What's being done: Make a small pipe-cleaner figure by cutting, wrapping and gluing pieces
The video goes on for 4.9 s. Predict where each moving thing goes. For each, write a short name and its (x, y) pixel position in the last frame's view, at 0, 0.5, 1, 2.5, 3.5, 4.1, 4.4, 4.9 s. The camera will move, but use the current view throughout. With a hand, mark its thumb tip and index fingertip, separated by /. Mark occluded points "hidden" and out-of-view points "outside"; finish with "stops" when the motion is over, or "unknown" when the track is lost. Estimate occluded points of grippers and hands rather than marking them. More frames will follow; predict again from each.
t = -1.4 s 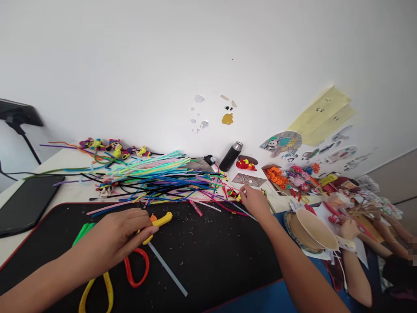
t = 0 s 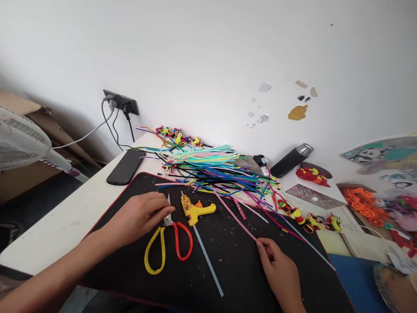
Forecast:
pink pipe cleaner: (238, 220) (239, 219) (242, 220) (231, 227) (225, 250) (236, 249) (250, 243) (248, 245)
left hand: (173, 208)/(165, 217) (159, 180)/(156, 183) (217, 231)/(223, 218) (204, 212)/(204, 217) unknown
right hand: (258, 241)/(256, 245) (258, 241)/(257, 244) (260, 241)/(258, 244) (251, 241)/(245, 240) (237, 245)/(236, 234) (217, 241)/(210, 243) (239, 232)/(233, 235) (238, 234)/(231, 235)

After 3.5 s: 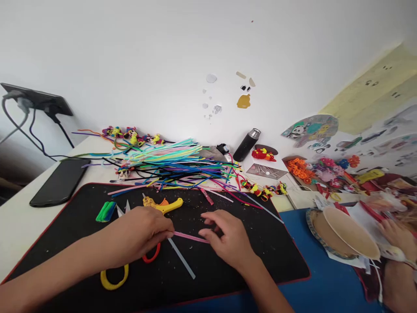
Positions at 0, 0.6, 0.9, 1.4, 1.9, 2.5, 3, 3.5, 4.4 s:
pink pipe cleaner: (190, 237) (203, 233) (217, 224) (217, 226) (217, 226) (218, 227) (217, 227) (217, 227) hidden
right hand: (200, 229)/(200, 220) (183, 231)/(178, 236) (206, 218)/(202, 222) (206, 220)/(201, 223) (206, 220)/(201, 223) (205, 220)/(200, 223) (205, 221)/(200, 223) (204, 221)/(200, 224) (190, 175)/(191, 173)

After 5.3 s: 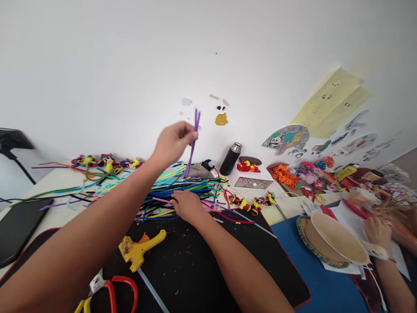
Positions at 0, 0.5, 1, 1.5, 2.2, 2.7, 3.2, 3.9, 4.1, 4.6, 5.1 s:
bunch of purple pipe cleaners: (193, 146) (147, 215) (138, 235) (165, 211) (165, 212) (171, 210) (137, 232) (112, 265) (121, 274) (155, 263) (149, 273)
single purple pipe cleaner: hidden hidden hidden hidden (219, 175) (206, 181) (163, 248) (116, 269) hidden hidden hidden
left hand: (195, 134)/(193, 136) (153, 171)/(146, 177) (154, 195)/(147, 201) (181, 181)/(179, 184) (177, 185)/(175, 187) (187, 182)/(182, 184) (146, 208)/(141, 211) (108, 252)/(110, 248) (96, 248)/(108, 238) (95, 207)/(91, 200) (106, 205)/(96, 201)
right hand: (171, 201)/(169, 198) (173, 197)/(171, 194) (195, 181)/(194, 181) (195, 177)/(194, 178) (236, 178)/(234, 180) (215, 212)/(217, 218) (163, 273)/(171, 273) (114, 276)/(123, 278) (115, 280)/(123, 284) (144, 267)/(148, 274) (136, 277)/(143, 285)

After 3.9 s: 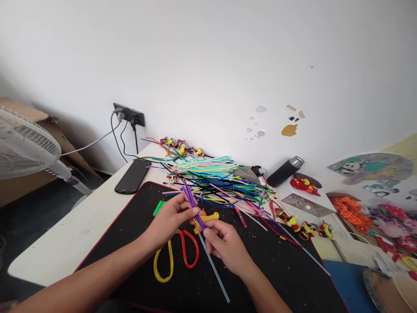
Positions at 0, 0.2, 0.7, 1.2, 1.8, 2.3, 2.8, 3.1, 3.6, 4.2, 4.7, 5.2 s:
bunch of purple pipe cleaners: (198, 218) (202, 228) (219, 233) (212, 238) (211, 238) (210, 227) (212, 225) (210, 225) (224, 232) (222, 240) (222, 239) (209, 232)
small multicolored pipe-cleaner figure: (173, 177) (173, 177) (173, 177) (173, 177) (171, 174) (178, 176) (182, 184) (182, 185) (174, 167) (170, 171) (171, 177) (173, 177)
left hand: (203, 208)/(196, 206) (195, 202)/(192, 200) (174, 175)/(171, 170) (179, 177)/(171, 172) (176, 176)/(169, 173) (183, 177)/(181, 178) (182, 182)/(186, 180) (183, 185)/(187, 185) (177, 166)/(174, 168) (173, 177)/(170, 173) (175, 171)/(169, 173) (212, 214)/(208, 221)
right hand: (202, 226)/(197, 232) (201, 229)/(196, 236) (216, 231)/(209, 239) (209, 235)/(205, 245) (207, 235)/(203, 245) (207, 226)/(202, 234) (209, 225)/(207, 233) (209, 227)/(207, 236) (223, 230)/(216, 238) (218, 237)/(212, 246) (218, 236)/(213, 245) (207, 233)/(200, 241)

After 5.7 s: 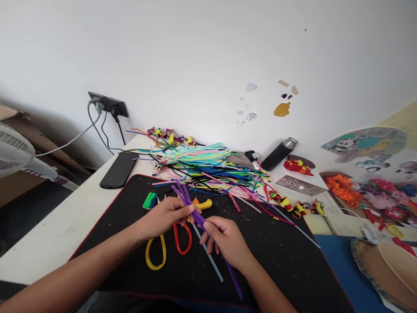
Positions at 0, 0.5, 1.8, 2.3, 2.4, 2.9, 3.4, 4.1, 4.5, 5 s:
bunch of purple pipe cleaners: (204, 226) (177, 232) (257, 223) stops
single purple pipe cleaner: hidden (233, 224) (238, 231) (224, 227) (224, 226) (222, 236) (221, 234) (233, 242) (224, 238) (221, 239)
left hand: (199, 208)/(197, 220) (194, 198)/(189, 215) (248, 212)/(243, 210) (217, 202)/(215, 207) (213, 196)/(212, 204) (208, 208)/(209, 216) (192, 200)/(197, 200) (194, 236)/(200, 236) (193, 235)/(202, 234) (160, 206)/(150, 192)
right hand: (202, 221)/(198, 231) (227, 214)/(220, 221) (235, 228)/(228, 232) (218, 225)/(216, 233) (216, 225)/(215, 234) (206, 218)/(203, 225) (207, 217)/(205, 228) (212, 217)/(210, 223) (203, 214)/(201, 221) (202, 212)/(200, 221)

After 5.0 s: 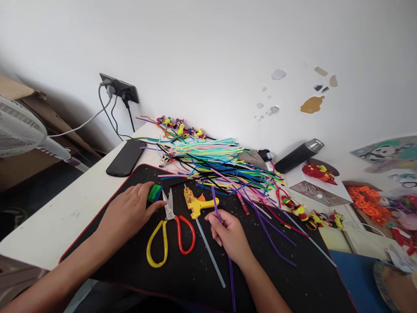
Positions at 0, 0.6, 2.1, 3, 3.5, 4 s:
single purple pipe cleaner: (227, 245) (232, 237) (243, 224) (231, 221) (230, 220) (229, 227)
short green, blue and yellow bundle: (154, 193) (177, 189) (229, 193) (235, 191) (230, 180) (232, 181)
left hand: (164, 200)/(156, 184) (182, 193)/(179, 196) (234, 200)/(231, 190) (239, 197)/(235, 194) (232, 179)/(231, 178) (234, 182)/(233, 180)
right hand: (208, 213)/(205, 221) (211, 205)/(208, 212) (239, 191)/(231, 196) (220, 195)/(217, 200) (237, 194)/(220, 195) (233, 199)/(221, 205)

